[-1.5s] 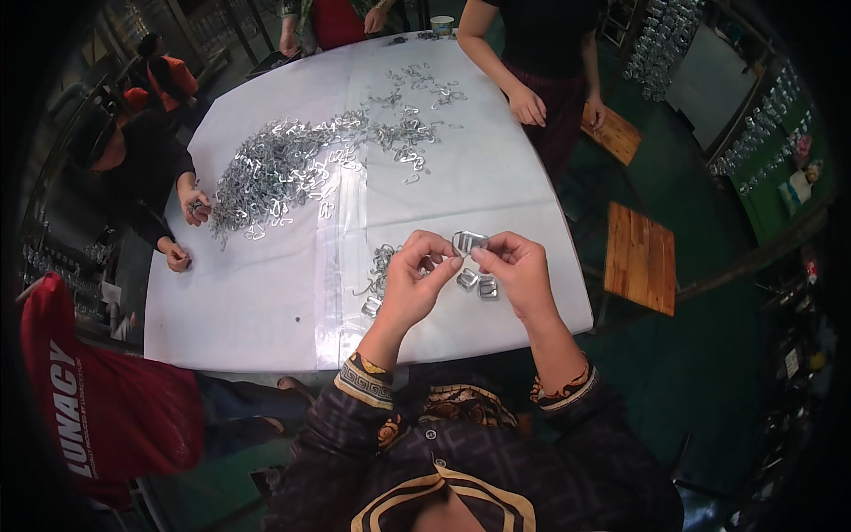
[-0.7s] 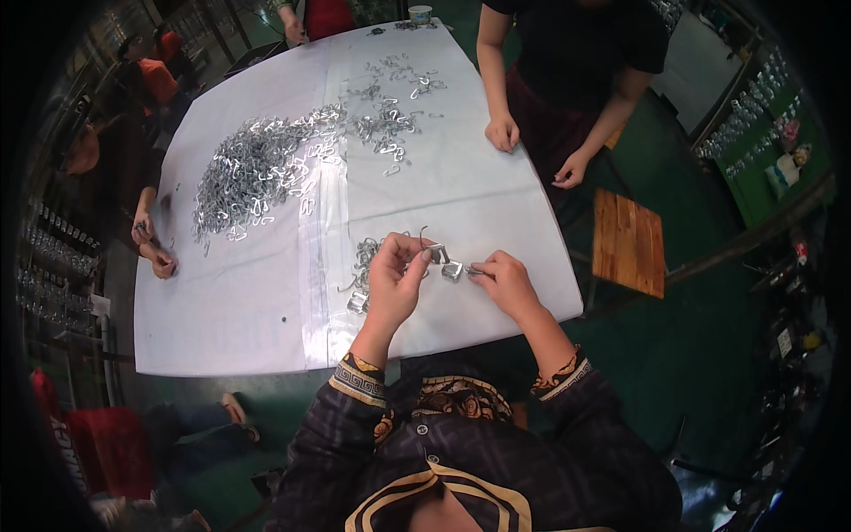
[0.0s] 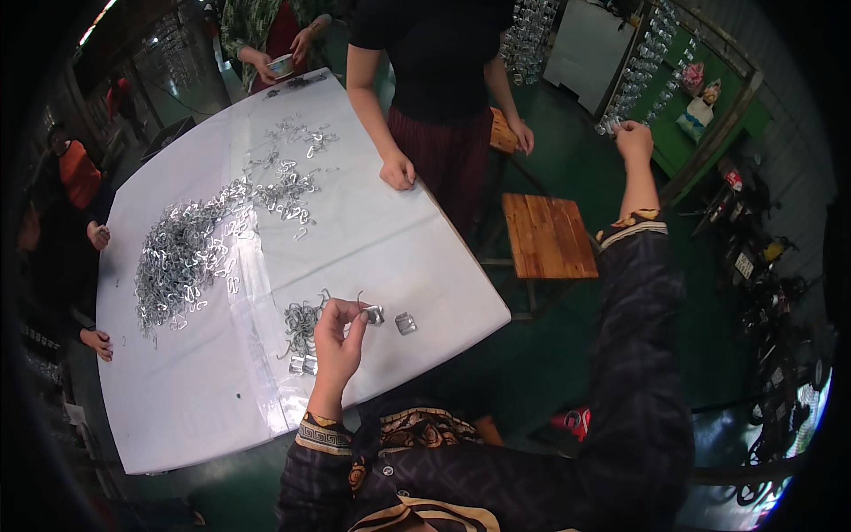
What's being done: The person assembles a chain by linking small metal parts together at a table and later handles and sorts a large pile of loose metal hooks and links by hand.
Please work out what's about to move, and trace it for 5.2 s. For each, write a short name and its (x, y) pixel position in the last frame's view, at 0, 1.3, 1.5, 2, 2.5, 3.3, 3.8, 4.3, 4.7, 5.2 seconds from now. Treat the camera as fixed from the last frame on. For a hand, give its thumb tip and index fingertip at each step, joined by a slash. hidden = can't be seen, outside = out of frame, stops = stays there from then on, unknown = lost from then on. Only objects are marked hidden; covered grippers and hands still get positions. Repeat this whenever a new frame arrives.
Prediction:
short chain of metal buckles: (371, 315) (390, 253) (382, 256) (349, 268) (383, 247) (597, 148) (404, 261) (344, 276) (365, 298) (353, 278)
square metal buckle: (406, 323) (406, 323) (406, 323) (406, 323) (406, 323) (406, 323) (406, 323) (402, 322) (361, 270) (351, 248)
curved wire hook: hidden hidden hidden (290, 293) (321, 262) (359, 264) (387, 245) (323, 256) (356, 286) (349, 267)
left hand: (364, 315)/(359, 315) (318, 304)/(317, 307) (312, 301)/(310, 301) (295, 295)/(293, 298) (315, 264)/(316, 269) (354, 271)/(355, 273) (387, 257)/(387, 256) (321, 259)/(323, 261) (350, 286)/(344, 285) (310, 270)/(311, 268)
right hand: (609, 126)/(612, 128) (397, 253)/(398, 246) (386, 258)/(387, 252) (355, 270)/(355, 265) (393, 240)/(394, 234) (604, 149)/(602, 141) (417, 259)/(415, 250) (397, 325)/(402, 308) (370, 258)/(373, 269) (360, 237)/(365, 247)

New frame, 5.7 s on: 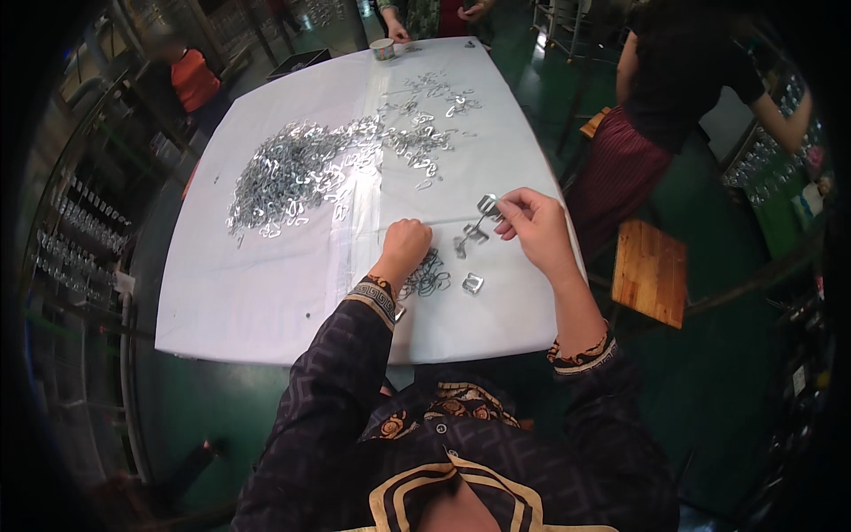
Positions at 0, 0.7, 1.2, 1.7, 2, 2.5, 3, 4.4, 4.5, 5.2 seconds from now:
short chain of metal buckles: (473, 230) (464, 249) (450, 253) (477, 223) (497, 241) (490, 275) (524, 349) (530, 374) (532, 374) (405, 408)
long chain of metal buckles: hidden hidden hidden (655, 149) (604, 126) (536, 146) (537, 207) (673, 235) (571, 232) (365, 304)
square metal buckle: (489, 206) (469, 225) (457, 231) (485, 212) (507, 222) (498, 263) (530, 346) hidden hidden hidden
curved wire hook: hidden (455, 226) (448, 213) (470, 191) (494, 198) (489, 240) (525, 323) hidden hidden hidden
left hand: (417, 239)/(414, 243) (455, 231)/(449, 227) (445, 222)/(440, 221) (465, 203)/(459, 200) (490, 212)/(483, 210) (488, 253)/(481, 251) (521, 330)/(513, 328) unknown
right hand: (499, 204)/(497, 210) (476, 224)/(479, 228) (491, 221)/(493, 226) (607, 207)/(645, 197) (586, 220)/(588, 185) (512, 247)/(500, 227) (536, 302)/(538, 298) (560, 343)/(560, 335) (545, 337)/(547, 330) (412, 377)/(411, 368)

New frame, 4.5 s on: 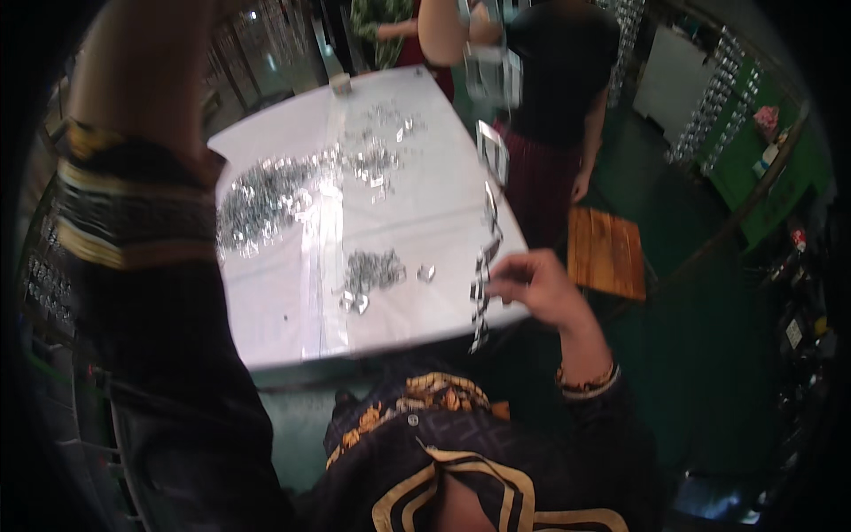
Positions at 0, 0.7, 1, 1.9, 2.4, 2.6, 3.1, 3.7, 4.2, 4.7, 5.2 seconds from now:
short chain of metal buckles: (479, 327) (368, 365) hidden hidden hidden hidden hidden hidden hidden hidden hidden
long chain of metal buckles: (491, 199) (330, 275) (221, 343) (318, 358) (335, 362) (339, 359) (344, 361) (347, 371) (343, 375) stops
square metal buckle: (425, 273) (425, 273) (425, 273) (352, 322) (330, 349) (335, 352) (340, 359) (344, 368) (340, 372) stops
right hand: (484, 291)/(486, 286) (371, 335)/(371, 329) (356, 366)/(354, 358) (358, 327)/(356, 321) (342, 356)/(336, 350) (345, 360)/(339, 353) (346, 365)/(343, 359) (351, 377)/(347, 370) (347, 378)/(345, 372) stops

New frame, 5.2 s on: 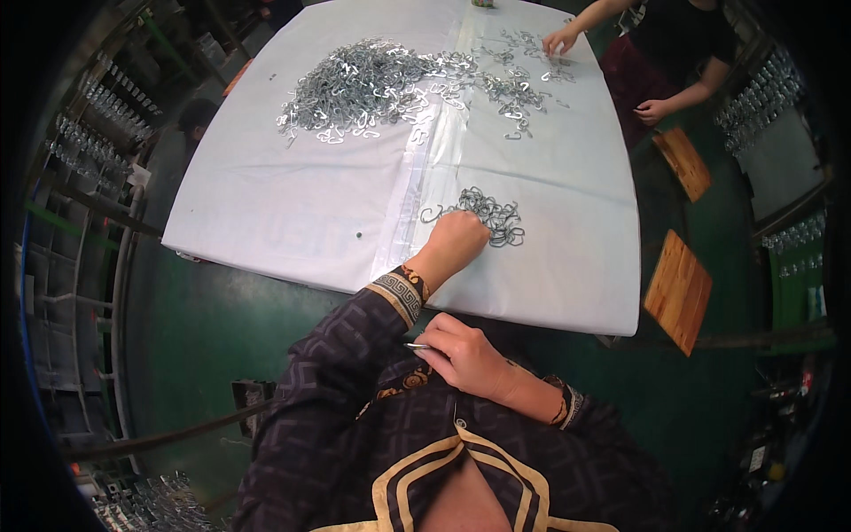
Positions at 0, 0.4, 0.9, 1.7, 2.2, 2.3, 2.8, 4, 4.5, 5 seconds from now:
long chain of metal buckles: (419, 346) (426, 331) (419, 327) (435, 318) (434, 318) (433, 314) (439, 313) (437, 326) (431, 325) (428, 321)
square metal buckle: (419, 346) (426, 331) (419, 327) (435, 318) hidden hidden hidden hidden hidden hidden
square metal buckle: (459, 254) (459, 254) (459, 254) (450, 282) (438, 302) (434, 305) (440, 311) (437, 326) (431, 325) (428, 321)
curved wire hook: hidden (421, 248) (407, 320) (431, 310) hidden hidden hidden hidden hidden hidden
left hand: (468, 239)/(464, 240) (417, 254)/(417, 258) (404, 329)/(400, 323) (421, 325)/(425, 316) (427, 327)/(423, 321) (427, 326)/(422, 321) (419, 312)/(418, 303) (423, 212)/(422, 210) (412, 206)/(408, 206) (416, 194)/(414, 195)
right hand: (421, 354)/(422, 346) (428, 341)/(430, 332) (423, 333)/(422, 325) (456, 274)/(455, 279) (441, 310)/(440, 301) (440, 313)/(440, 305) (440, 319)/(442, 311) (436, 331)/(438, 322) (430, 331)/(431, 322) (427, 329)/(430, 319)

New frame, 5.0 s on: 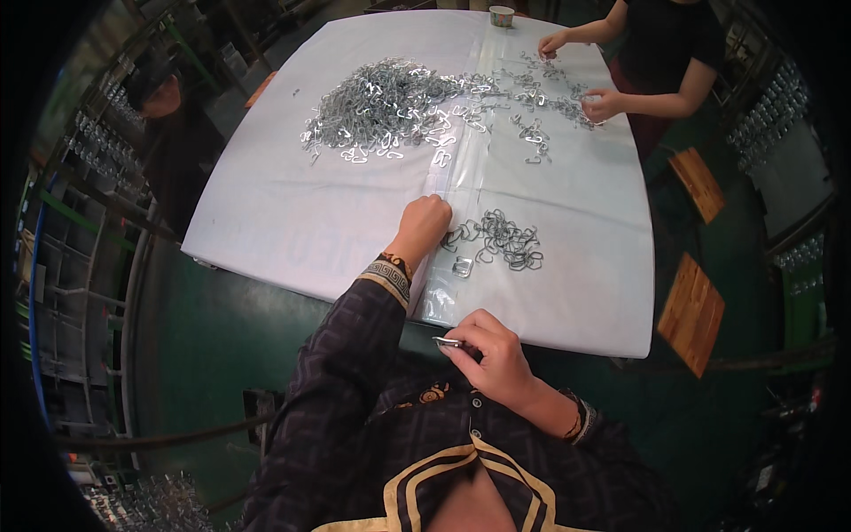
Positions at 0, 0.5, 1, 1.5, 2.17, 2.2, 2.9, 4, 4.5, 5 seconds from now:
long chain of metal buckles: (448, 342) (448, 327) (440, 331) (447, 334) (473, 340) (476, 341) (465, 362) (453, 357) stops
square metal buckle: (463, 266) (463, 266) (463, 266) (461, 289) (476, 338) (477, 341) (465, 362) (453, 357) stops
left hand: (438, 216)/(436, 217) (426, 327)/(422, 324) (424, 335)/(422, 331) (433, 338)/(429, 332) (455, 360)/(456, 344) (455, 362)/(457, 347) (474, 224)/(473, 225) (492, 219)/(489, 221) (463, 212)/(462, 208) (468, 236)/(472, 235)
right hand: (447, 349)/(450, 340) (451, 334)/(453, 325) (461, 310)/(462, 293) (469, 282)/(468, 288) (471, 346)/(476, 336) (472, 348)/(477, 338) (459, 367)/(469, 358) (448, 365)/(455, 355) stops

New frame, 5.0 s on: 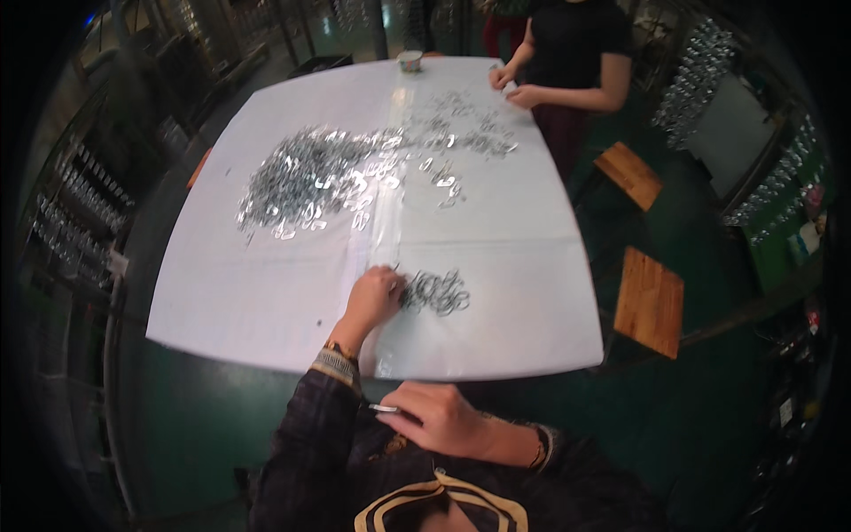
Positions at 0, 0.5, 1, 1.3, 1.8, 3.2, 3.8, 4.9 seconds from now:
square metal buckle: (386, 408) (385, 409) (381, 409) (382, 411) (381, 412) (382, 415) (380, 417) (369, 403)
left hand: (397, 289)/(401, 287) (403, 275)/(404, 273) (404, 280)/(400, 278) (418, 286)/(408, 277) (419, 274)/(416, 275) (402, 279)/(399, 276) (432, 292)/(429, 292) (334, 350)/(336, 348)
right hand: (384, 417)/(388, 408) (385, 415)/(387, 406) (384, 417)/(386, 407) (383, 418)/(385, 409) (381, 420)/(383, 410) (381, 423)/(386, 413) (381, 425)/(385, 415) (371, 410)/(371, 400)

